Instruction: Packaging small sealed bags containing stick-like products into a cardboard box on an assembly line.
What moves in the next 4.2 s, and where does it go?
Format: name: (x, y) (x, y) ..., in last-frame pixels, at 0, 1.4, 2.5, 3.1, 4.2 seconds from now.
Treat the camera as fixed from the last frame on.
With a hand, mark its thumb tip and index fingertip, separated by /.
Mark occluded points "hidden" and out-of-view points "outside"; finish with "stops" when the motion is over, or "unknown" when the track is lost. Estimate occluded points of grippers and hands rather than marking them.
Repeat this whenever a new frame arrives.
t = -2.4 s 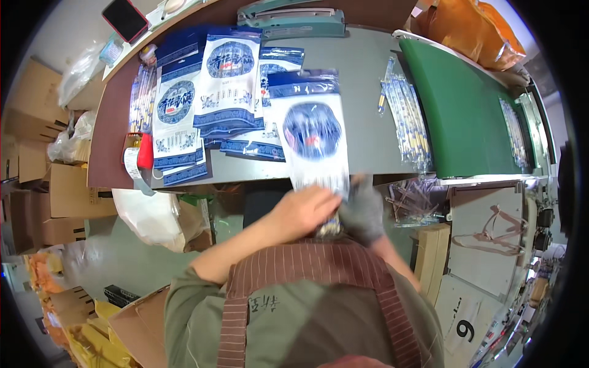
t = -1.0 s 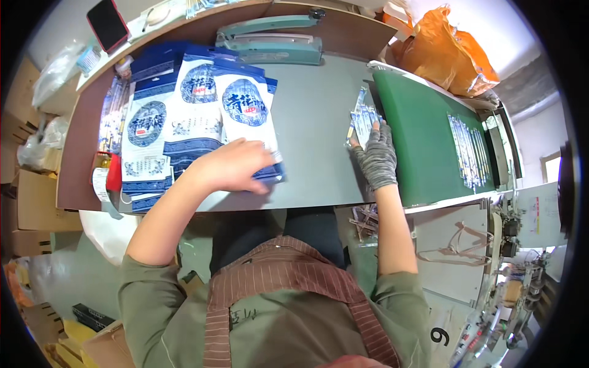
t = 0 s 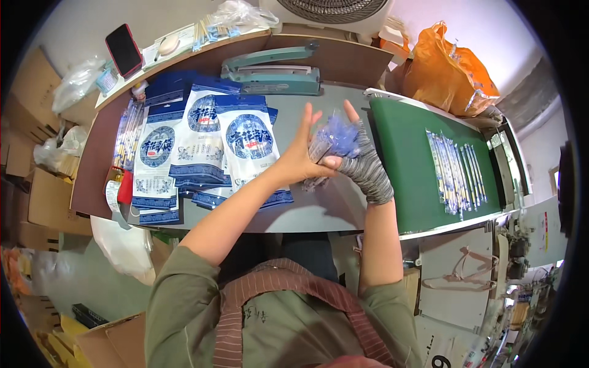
blue and white printed bag: (156, 156) (146, 172) (313, 160) (309, 171) (292, 214)
bundle of wrapped chopsticks: (331, 147) (280, 250) (324, 262) (314, 252) (298, 277)
left hand: (337, 174)/(307, 104) (147, 174)/(140, 182) (333, 192)/(317, 197) (299, 214)/(302, 208) (294, 273)/(302, 269)
right hand: (326, 156)/(342, 105) (276, 204)/(278, 210) (340, 226)/(333, 229) (327, 217)/(319, 221) (305, 274)/(308, 265)

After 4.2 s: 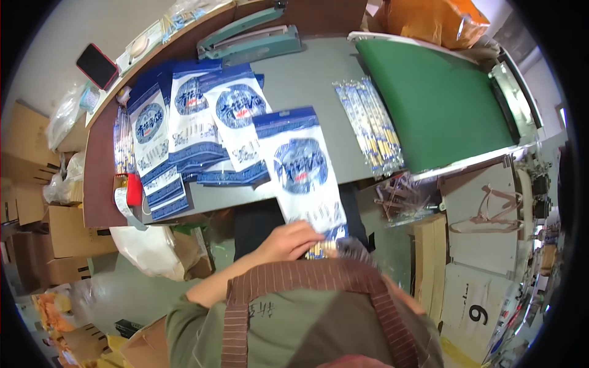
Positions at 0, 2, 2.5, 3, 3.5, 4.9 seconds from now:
blue and white printed bag: (303, 175) (240, 118) stops
blue and white printed bag: (151, 133) (151, 133) (151, 133) (151, 133) (148, 140) (319, 137)
bundle of wrapped chopsticks: (370, 124) (348, 119) (358, 114) (315, 209) (310, 212) (326, 229)
left hand: (315, 237)/(323, 231) (345, 87)/(327, 98) (352, 154)/(345, 119) (182, 199)/(178, 183) (151, 173)/(145, 175) (321, 208)/(328, 198)
right hand: (329, 236)/(331, 227) (348, 95)/(341, 100) (316, 120)/(343, 66) (293, 165)/(296, 172) (291, 165)/(296, 171) (326, 212)/(325, 199)

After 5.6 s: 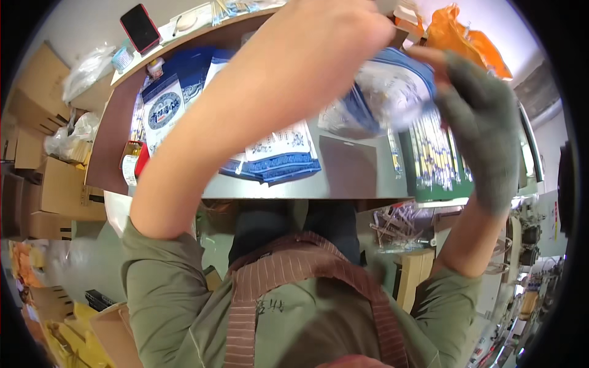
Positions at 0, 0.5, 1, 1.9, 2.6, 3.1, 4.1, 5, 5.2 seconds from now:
blue and white printed bag: (377, 97) (332, 139) (335, 174) (266, 121) (293, 197) (118, 348) (205, 341) hidden hidden
bundle of wrapped chopsticks: (434, 152) (434, 152) (434, 152) (434, 152) (434, 152) hidden hidden (382, 135) (345, 130)
left hand: (355, 46)/(356, 40) (333, 96)/(305, 51) (314, 162)/(299, 137) (257, 173)/(280, 156) (299, 198)/(279, 176) (105, 348)/(106, 323) (185, 346)/(188, 363) (387, 139)/(369, 111) (343, 144)/(331, 109)
right hand: (423, 84)/(406, 60) (340, 40)/(330, 32) (322, 141)/(339, 114) (308, 122)/(312, 118) (324, 200)/(317, 198) (112, 317)/(112, 303) (137, 317)/(124, 321) (361, 180)/(379, 154) (334, 178)/(345, 154)

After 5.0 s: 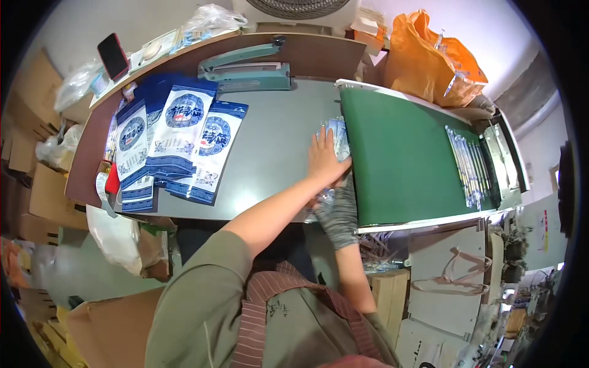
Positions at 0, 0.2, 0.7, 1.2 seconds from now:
bundle of wrapped chopsticks: (333, 156) (286, 153) (257, 177) (259, 138)
left hand: (342, 160)/(324, 131) (294, 166)/(283, 132) (256, 146)/(264, 145) (272, 173)/(262, 126)
right hand: (309, 203)/(331, 176) (278, 201)/(292, 177) (251, 157)/(264, 147) (246, 154)/(272, 107)

